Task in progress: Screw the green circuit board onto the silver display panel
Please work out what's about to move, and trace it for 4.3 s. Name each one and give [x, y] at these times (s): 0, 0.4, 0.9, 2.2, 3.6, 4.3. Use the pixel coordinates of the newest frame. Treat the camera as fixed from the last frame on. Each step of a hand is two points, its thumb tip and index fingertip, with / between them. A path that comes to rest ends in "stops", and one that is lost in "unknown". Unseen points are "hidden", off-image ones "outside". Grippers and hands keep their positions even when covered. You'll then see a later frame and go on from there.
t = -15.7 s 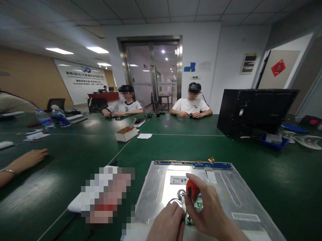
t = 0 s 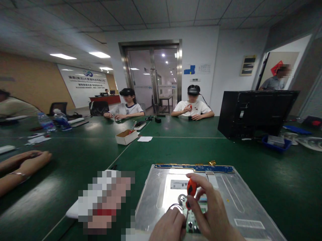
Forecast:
right hand: [192, 197]/[190, 179] [191, 198]/[191, 180] [190, 198]/[191, 180] [194, 195]/[189, 181] [190, 196]/[192, 185] [189, 197]/[192, 184]

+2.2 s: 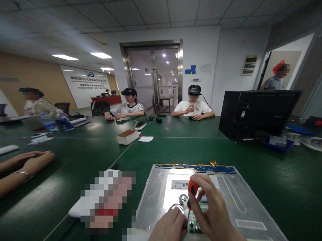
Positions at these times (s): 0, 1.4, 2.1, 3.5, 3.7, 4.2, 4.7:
right hand: [195, 195]/[190, 181] [191, 196]/[194, 185] [191, 197]/[193, 184] [189, 199]/[193, 183] [193, 197]/[193, 185] [191, 200]/[193, 185] [194, 200]/[191, 182]

